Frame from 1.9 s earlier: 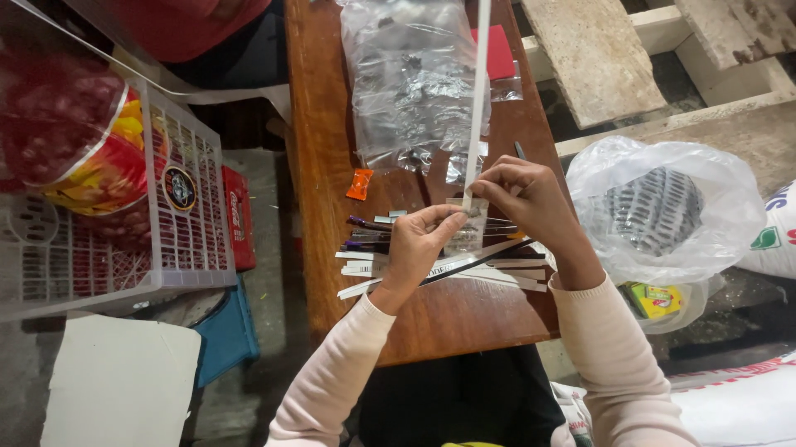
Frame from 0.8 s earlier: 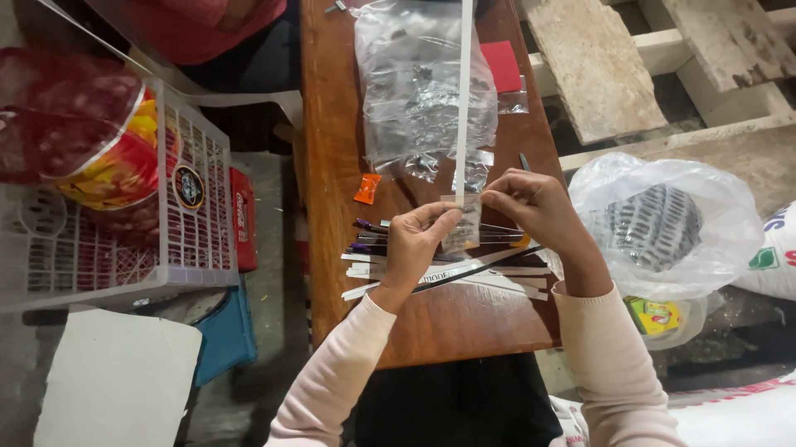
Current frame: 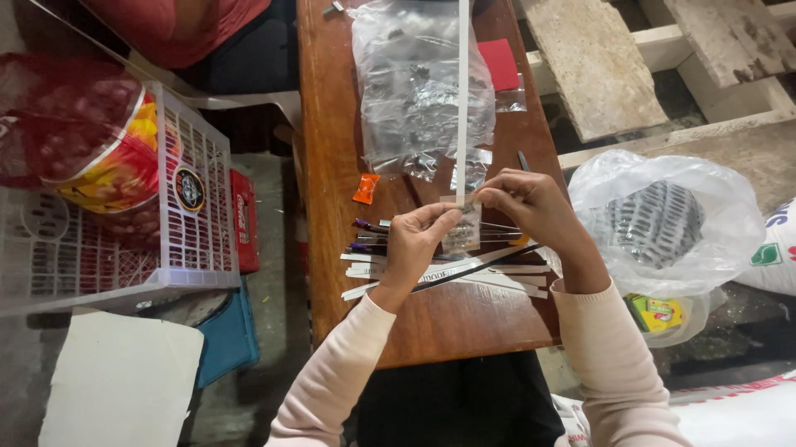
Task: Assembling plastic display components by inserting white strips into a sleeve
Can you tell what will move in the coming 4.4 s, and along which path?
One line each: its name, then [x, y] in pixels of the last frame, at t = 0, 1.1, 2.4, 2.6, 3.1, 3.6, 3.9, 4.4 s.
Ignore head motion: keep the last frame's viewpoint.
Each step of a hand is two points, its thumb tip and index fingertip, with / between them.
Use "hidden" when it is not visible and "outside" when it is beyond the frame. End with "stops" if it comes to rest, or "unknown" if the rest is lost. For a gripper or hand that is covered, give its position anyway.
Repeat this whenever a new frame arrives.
long white strip: [463, 97] [455, 98] [484, 91] [487, 91] [519, 147] [528, 152] [480, 179] [342, 77]
clear plastic sleeve bundle: [461, 225] [461, 226] [468, 231] [467, 236] [463, 233] [461, 232] [462, 233] [409, 184]
yellow stapler: [504, 235] [504, 235] [503, 206] [499, 213] [495, 211] [491, 210] [491, 211] [507, 243]
left hand: [460, 212]/[461, 204] [455, 211]/[456, 202] [465, 218]/[467, 210] [466, 221]/[467, 213] [467, 222]/[471, 214] [464, 222]/[468, 211] [464, 218]/[465, 207] [393, 178]/[395, 172]
right hand: [480, 193]/[478, 200] [486, 211]/[489, 209] [485, 231]/[482, 192] [472, 235]/[471, 200] [465, 235]/[484, 212] [462, 227]/[469, 205] [465, 233]/[474, 202] [492, 179]/[497, 175]

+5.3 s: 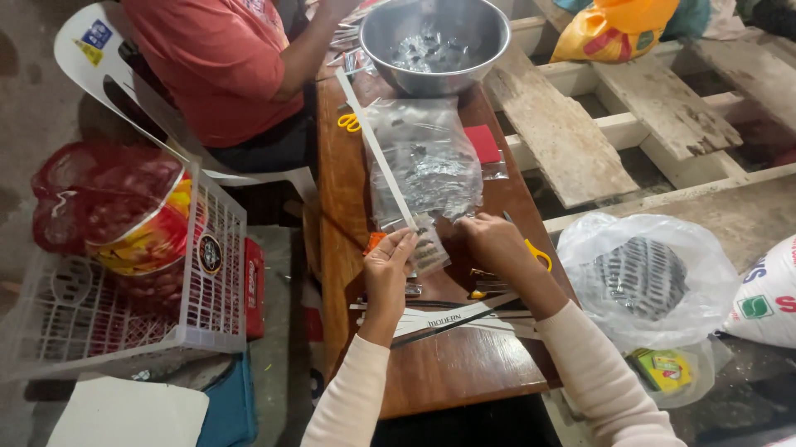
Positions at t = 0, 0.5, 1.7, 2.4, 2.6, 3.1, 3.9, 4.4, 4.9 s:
long white strip: [376, 149] [398, 150] [474, 168] [455, 171] [456, 168] [467, 172] [471, 171] [466, 169] [474, 172]
clear plastic sleeve bundle: [424, 246] [435, 253] [472, 277] stops
small clear plastic packet: [461, 223] [467, 225] [473, 249] [467, 257] stops
left hand: [411, 237]/[412, 233] [426, 245]/[426, 241] [469, 270]/[467, 257] [465, 267]/[464, 262] [463, 264]/[463, 259] [465, 270]/[465, 263] [462, 265]/[462, 259] [461, 264]/[461, 260] [465, 271]/[464, 264]
right hand: [468, 236]/[462, 231] [473, 230]/[471, 229] [468, 242]/[470, 232] [463, 248]/[466, 240] [464, 250]/[466, 235] [470, 252]/[471, 254] stops

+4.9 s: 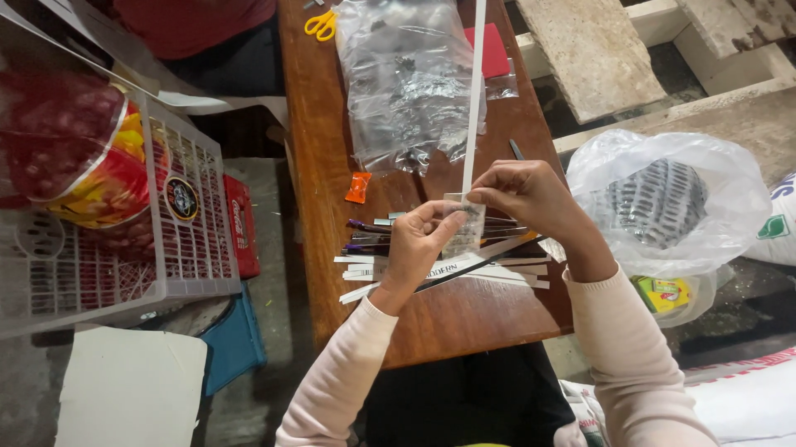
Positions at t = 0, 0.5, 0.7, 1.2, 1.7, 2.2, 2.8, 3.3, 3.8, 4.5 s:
long white strip: [476, 92] [479, 90] [463, 89] [467, 89] [449, 86] [462, 86] [476, 79] [494, 74] [471, 84] [444, 76]
clear plastic sleeve bundle: [464, 228] [461, 229] [459, 225] [461, 227] [457, 224] [459, 226] [460, 220] [468, 213] [458, 219] [449, 221]
small clear plastic packet: [464, 221] [461, 221] [459, 218] [462, 219] [457, 216] [459, 217] [460, 207] [470, 202] [458, 211] [449, 215]
left hand: [463, 219]/[461, 210] [463, 212]/[463, 205] [457, 208]/[457, 202] [457, 210]/[459, 205] [455, 204]/[455, 199] [459, 206]/[457, 196] [468, 212]/[458, 184] [477, 227]/[460, 186] [464, 214]/[458, 193] [449, 202]/[447, 196]
right hand: [471, 196]/[470, 197] [468, 194]/[468, 197] [480, 171]/[471, 180] [465, 183]/[462, 185] [459, 196]/[457, 190] [462, 195]/[462, 194] [466, 184]/[465, 182] [476, 176]/[475, 177] [463, 191]/[464, 191] [472, 172]/[466, 185]

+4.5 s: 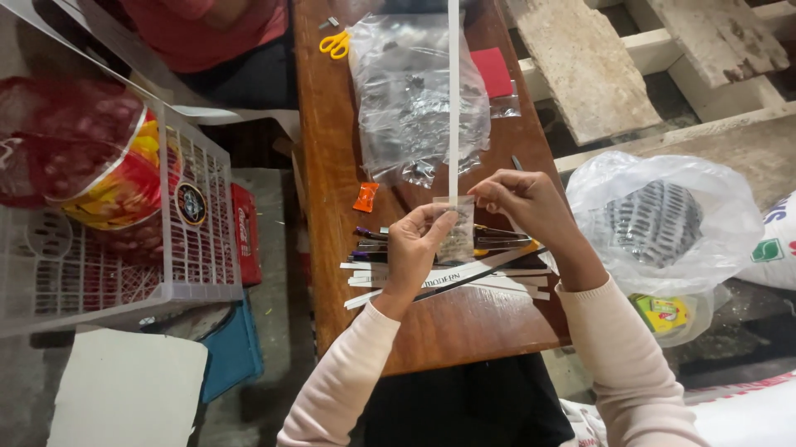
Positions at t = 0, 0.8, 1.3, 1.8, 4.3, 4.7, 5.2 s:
long white strip: [454, 94] [439, 102] [443, 101] [443, 103] [422, 109] [440, 95] [460, 101]
yellow stapler: [502, 242] [502, 242] [502, 242] [502, 242] [500, 242] [502, 227] [491, 200]
left hand: [455, 213]/[453, 207] [451, 206]/[449, 202] [456, 210]/[452, 202] [456, 210]/[453, 204] [440, 205]/[438, 200] [450, 212]/[448, 206] [455, 217]/[452, 210]
right hand: [479, 185]/[472, 197] [467, 212]/[467, 207] [471, 206]/[466, 208] [474, 207]/[469, 211] [499, 263]/[498, 236] [482, 228]/[488, 209] [475, 212]/[464, 182]

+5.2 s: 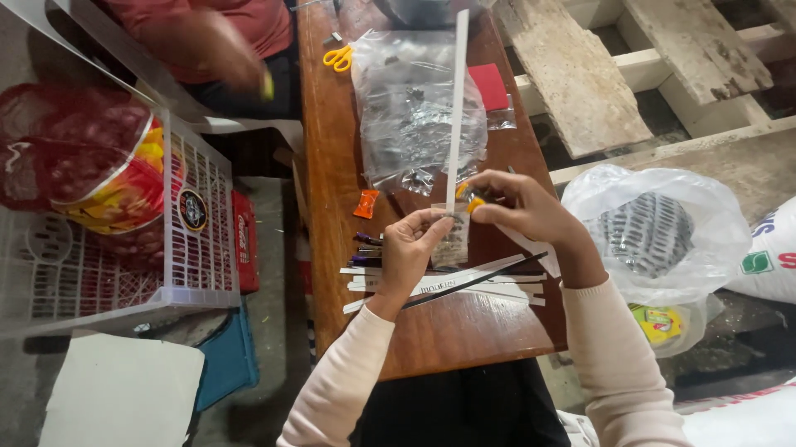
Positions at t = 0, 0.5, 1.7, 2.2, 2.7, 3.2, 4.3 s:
long white strip: [458, 109] [495, 124] [467, 107] [230, 104] [286, 95] [359, 101] [438, 106]
clear plastic sleeve bundle: [450, 238] [450, 239] [441, 232] [343, 194] [381, 199] [410, 210] [443, 232]
yellow stapler: [486, 204] [478, 212] [477, 220] [477, 237] [493, 243] stops
small clear plastic packet: [450, 232] [450, 235] [440, 228] [340, 192] [379, 196] [407, 206] [444, 228]
small clear plastic packet: hidden hidden [459, 171] [459, 171] [463, 176] [475, 196] [480, 188]
left hand: [452, 220]/[450, 214] [452, 225]/[454, 214] [446, 219]/[446, 210] [322, 183]/[321, 175] [362, 187]/[358, 182] [398, 196]/[395, 189] [443, 214]/[440, 207]
right hand: [472, 215]/[461, 187] [450, 237]/[462, 217] [458, 242]/[462, 215] [462, 245]/[472, 223] [468, 184]/[466, 173] [486, 194]/[483, 180] [487, 194]/[480, 174]

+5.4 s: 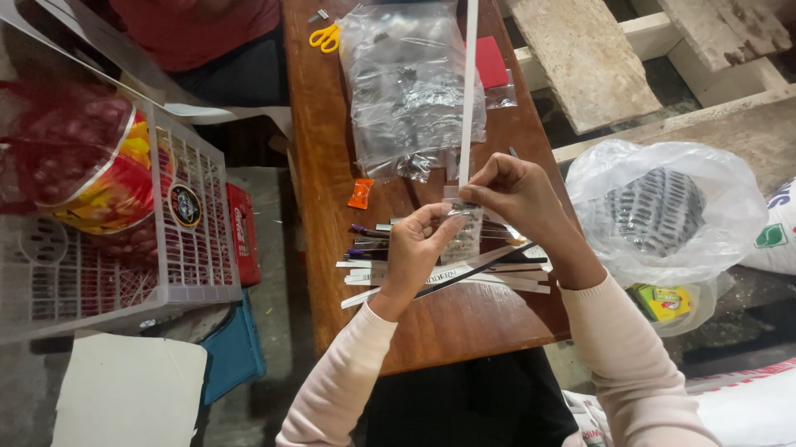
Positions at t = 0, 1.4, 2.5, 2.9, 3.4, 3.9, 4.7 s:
long white strip: [469, 94] [449, 94] [426, 96] [426, 93] [475, 101] [512, 134] [483, 111]
clear plastic sleeve bundle: [460, 232] [449, 227] [441, 225] [440, 224] [453, 231] [451, 235] [442, 228]
yellow stapler: [501, 233] [501, 233] [490, 231] [488, 218] [490, 197] [483, 209] [473, 204]
small clear plastic packet: [460, 230] [449, 224] [441, 222] [440, 221] [453, 228] [451, 233] [442, 227]
small clear plastic packet: [461, 214] [448, 220] [439, 217] [438, 213] [454, 224] [452, 230] [441, 223]
left hand: [460, 221]/[456, 214] [452, 213]/[448, 206] [439, 204]/[435, 199] [437, 202]/[434, 197] [455, 216]/[452, 208] [456, 221]/[457, 209] [442, 213]/[443, 203]
right hand: [461, 197]/[470, 189] [467, 171]/[467, 174] [472, 209]/[470, 203] [481, 224]/[479, 205] [470, 224]/[467, 187] [455, 233]/[469, 206] [451, 227]/[461, 193]

